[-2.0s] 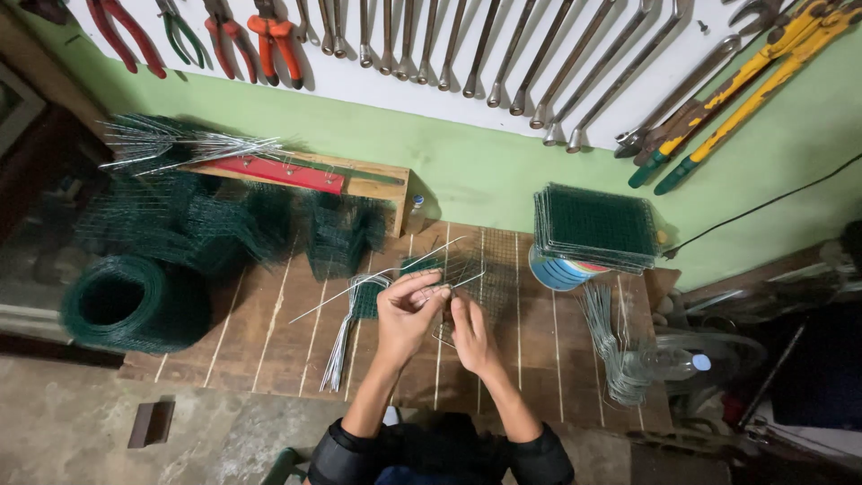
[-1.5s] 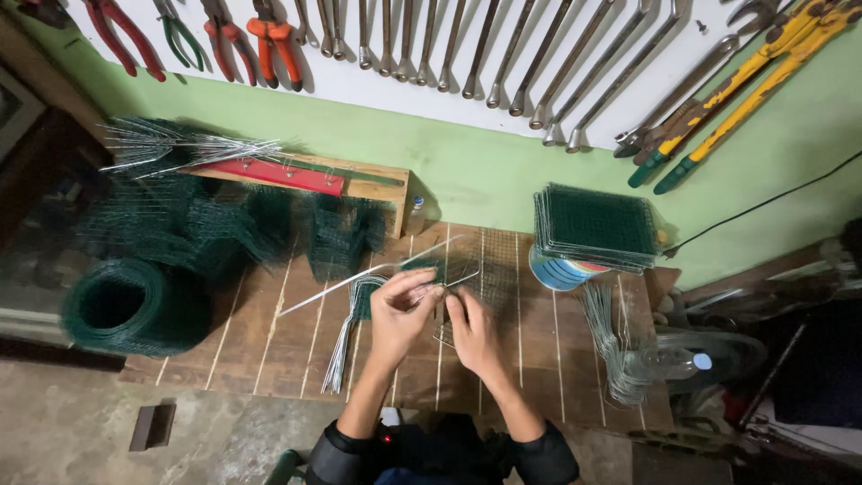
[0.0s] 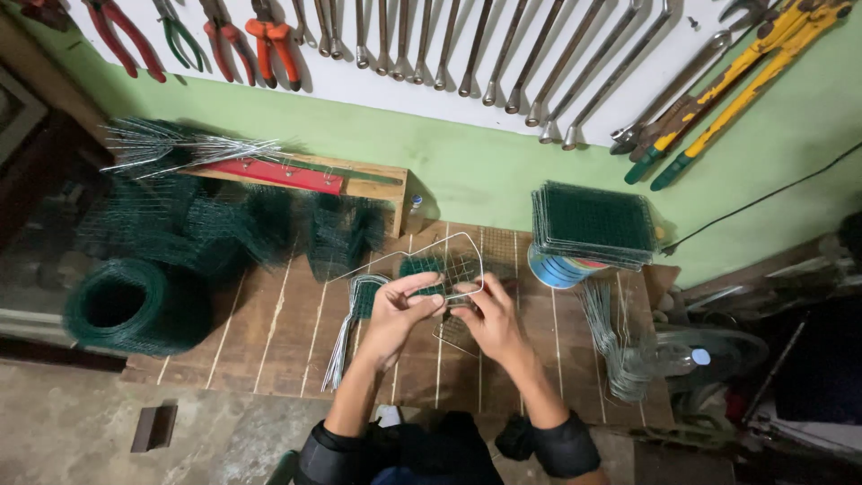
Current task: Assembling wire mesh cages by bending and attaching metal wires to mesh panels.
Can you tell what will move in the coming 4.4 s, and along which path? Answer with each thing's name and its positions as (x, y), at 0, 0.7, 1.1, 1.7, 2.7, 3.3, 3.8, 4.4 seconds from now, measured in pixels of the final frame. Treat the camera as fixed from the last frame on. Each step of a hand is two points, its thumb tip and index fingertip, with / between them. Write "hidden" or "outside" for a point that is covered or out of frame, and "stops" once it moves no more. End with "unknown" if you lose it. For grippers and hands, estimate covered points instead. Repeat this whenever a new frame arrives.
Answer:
bent wire frame with mesh panel: (447, 265) (453, 274) (456, 269) (458, 262) (414, 255) stops
small red-handled pliers: (475, 286) (480, 289) (475, 306) (485, 281) (465, 301) stops
left hand: (436, 301)/(436, 278) (444, 309)/(445, 286) (445, 303)/(443, 276) (466, 318)/(447, 260) (415, 275)/(414, 257) (440, 284)/(435, 263) stops
right hand: (451, 309)/(460, 287) (455, 316)/(464, 293) (452, 306)/(467, 297) (471, 272)/(466, 271) (455, 287)/(460, 271) (455, 290)/(454, 282) (460, 294)/(457, 282) (462, 293)/(459, 283)

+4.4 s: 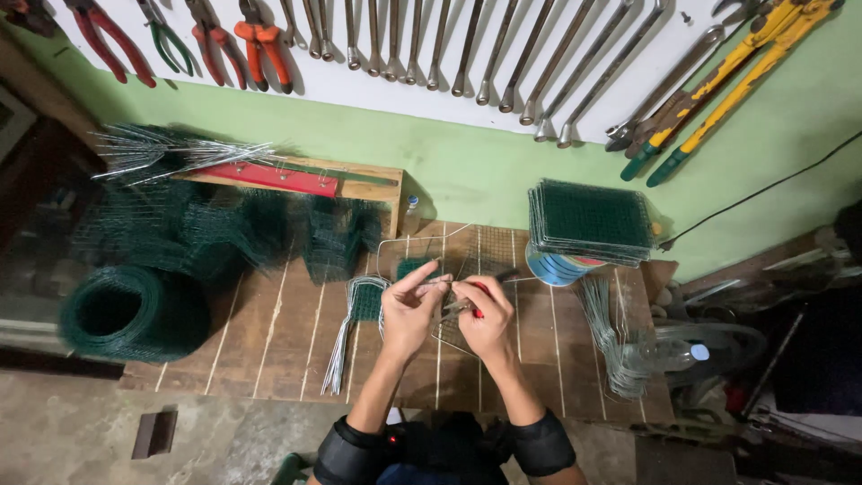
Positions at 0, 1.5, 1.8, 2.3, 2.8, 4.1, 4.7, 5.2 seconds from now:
bent wire frame with mesh panel: (412, 259) (411, 258) (417, 258) (415, 258) (412, 260) (400, 258) (397, 247) (405, 253)
small red-handled pliers: (466, 306) (468, 305) (474, 303) (473, 304) (469, 297) (533, 324) hidden hidden
left hand: (443, 288)/(438, 263) (442, 286)/(434, 265) (442, 289)/(439, 266) (445, 288)/(438, 264) (438, 285)/(434, 267) (422, 281)/(419, 261) (427, 268)/(417, 249) (436, 274)/(429, 254)
right hand: (462, 293)/(459, 283) (458, 292)/(459, 284) (463, 291)/(465, 283) (462, 291)/(463, 284) (450, 288)/(456, 275) (543, 334)/(544, 307) (454, 282)/(454, 269) (451, 281)/(453, 267)

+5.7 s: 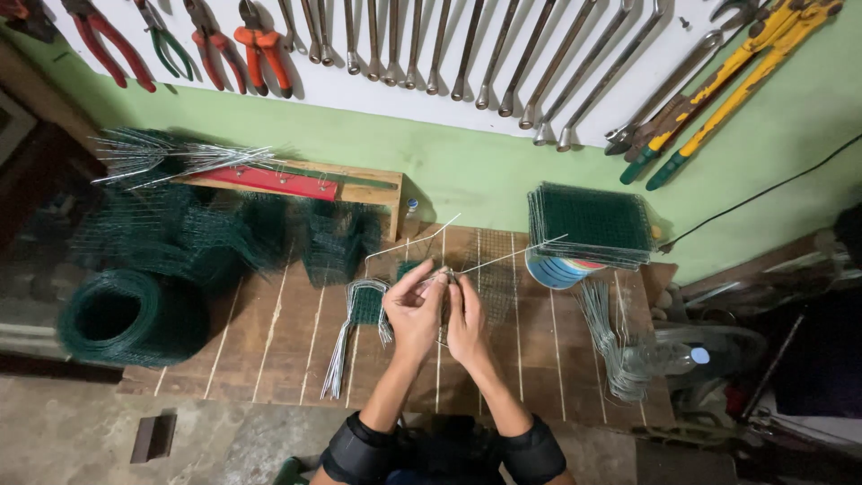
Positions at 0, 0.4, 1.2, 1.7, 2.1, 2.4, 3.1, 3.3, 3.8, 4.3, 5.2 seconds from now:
bent wire frame with mesh panel: (411, 260) (410, 260) (426, 269) (414, 250) (422, 256) (428, 256) (421, 268) (429, 272) (428, 254) (444, 259) (429, 261)
small red-handled pliers: hidden hidden hidden (486, 278) (498, 267) (498, 269) (501, 271) (502, 271) (505, 273) (507, 270) (491, 303)
left hand: (440, 280)/(433, 262) (441, 280)/(433, 262) (441, 283)/(439, 271) (440, 279)/(432, 255) (439, 286)/(437, 260) (442, 287)/(441, 262) (445, 287)/(441, 276) (444, 287)/(444, 277) (449, 289)/(445, 261) (450, 296)/(455, 270) (456, 293)/(454, 272)
right hand: (454, 285)/(447, 276) (453, 286)/(449, 273) (456, 286)/(438, 287) (461, 284)/(469, 260) (463, 287)/(464, 261) (464, 291)/(465, 266) (458, 288)/(456, 276) (457, 292)/(449, 283) (468, 296)/(472, 267) (474, 305)/(472, 275) (468, 296)/(477, 286)

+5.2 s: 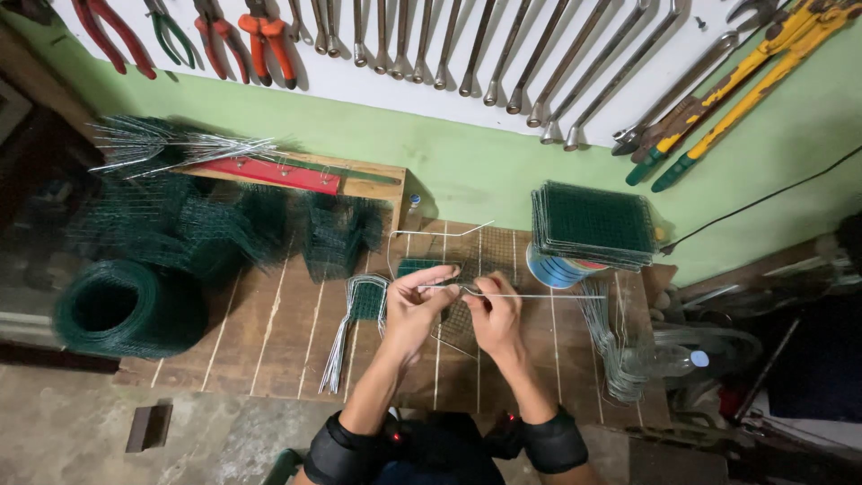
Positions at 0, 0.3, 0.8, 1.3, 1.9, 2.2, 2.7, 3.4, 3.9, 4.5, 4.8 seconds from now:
bent wire frame with mesh panel: (427, 257) (428, 253) (459, 250) (490, 250) (495, 255) (494, 249) (491, 247) (491, 250) (485, 265) (487, 261) (497, 262)
small red-handled pliers: (489, 300) (481, 305) (508, 294) (526, 299) (532, 304) (537, 308) (510, 311) (508, 307) (500, 309) (499, 306) (516, 296)
left hand: (454, 291)/(453, 269) (452, 285)/(446, 260) (470, 294)/(463, 256) (486, 287)/(483, 252) (497, 283)/(488, 260) (496, 280)/(489, 250) (501, 280)/(494, 253) (499, 279)/(493, 258) stops
right hand: (466, 293)/(475, 283) (464, 297)/(472, 281) (503, 277)/(493, 286) (525, 278)/(513, 287) (529, 285)/(517, 289) (537, 283)/(521, 279) (514, 291)/(500, 281) (512, 284)/(497, 301) (506, 285)/(495, 306) (511, 285)/(494, 295) (511, 311)/(512, 288)

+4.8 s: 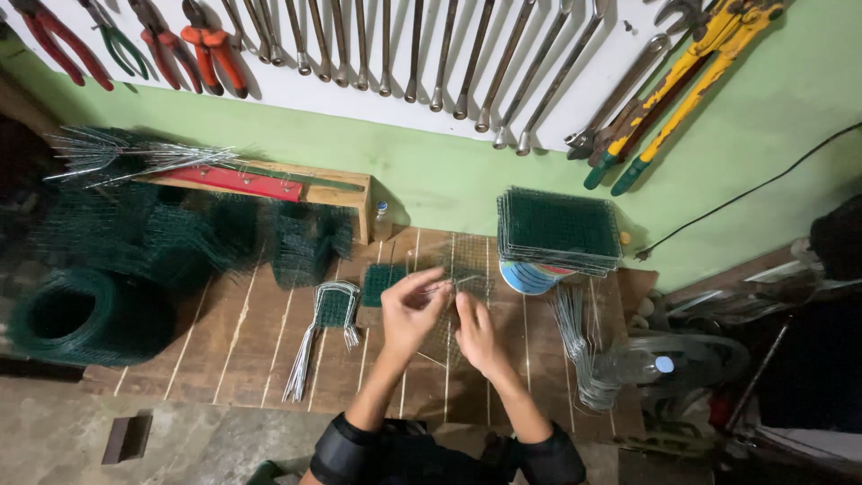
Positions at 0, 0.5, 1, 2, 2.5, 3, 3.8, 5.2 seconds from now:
bent wire frame with mesh panel: (444, 269) (450, 267) (440, 267) (455, 278) (451, 273) (435, 261) (446, 277) (402, 245)
small red-handled pliers: (472, 304) (500, 285) (498, 286) (495, 286) (495, 303) (474, 310) (484, 286) (435, 289)
left hand: (445, 290)/(441, 270) (446, 298)/(447, 273) (446, 298)/(441, 279) (441, 306)/(447, 283) (447, 304)/(447, 283) (448, 292)/(440, 269) (410, 281)/(404, 257) (387, 277)/(385, 261)
right hand: (456, 320)/(461, 296) (466, 301)/(473, 284) (463, 300)/(461, 298) (458, 313)/(468, 290) (461, 310)/(475, 294) (463, 299)/(469, 298) (466, 282)/(469, 288) (428, 269)/(418, 269)

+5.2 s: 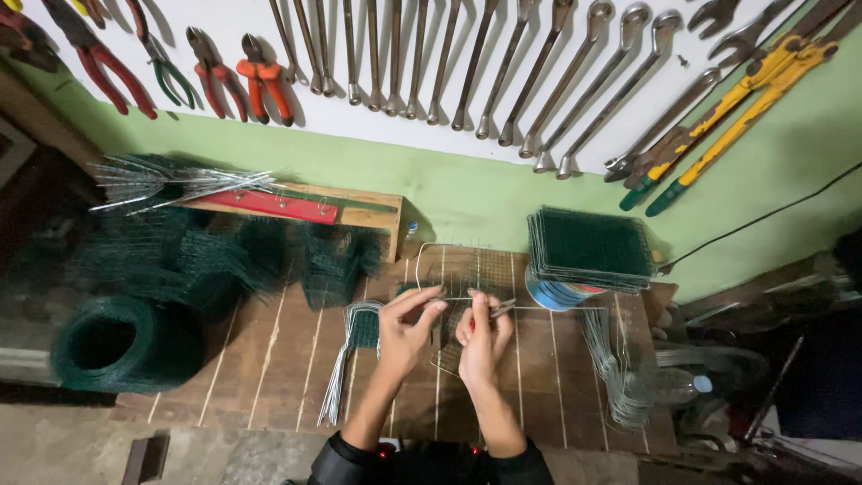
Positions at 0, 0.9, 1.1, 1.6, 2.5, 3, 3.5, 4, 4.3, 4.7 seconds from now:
bent wire frame with mesh panel: (455, 273) (460, 280) (464, 281) (459, 283) (454, 286) (459, 301) (450, 287) (457, 297) (446, 289) (446, 290)
small red-handled pliers: (488, 317) (491, 324) (494, 324) (490, 333) (498, 334) (496, 333) (499, 331) (499, 329) (491, 331) (488, 331)
left hand: (442, 305)/(439, 289) (442, 305)/(443, 289) (452, 316)/(450, 286) (449, 305)/(442, 288) (459, 315)/(459, 291) (465, 322)/(469, 308) (464, 320)/(463, 301) (467, 322)/(468, 312) (458, 316)/(458, 300) (458, 315)/(453, 302)
right hand: (481, 297)/(469, 297) (482, 307)/(470, 305) (489, 304)/(476, 305) (479, 314)/(468, 311) (471, 322)/(471, 315) (480, 316)/(474, 318) (486, 320)/(483, 308) (482, 312)/(485, 319) (479, 312)/(472, 314) (472, 320)/(470, 320)

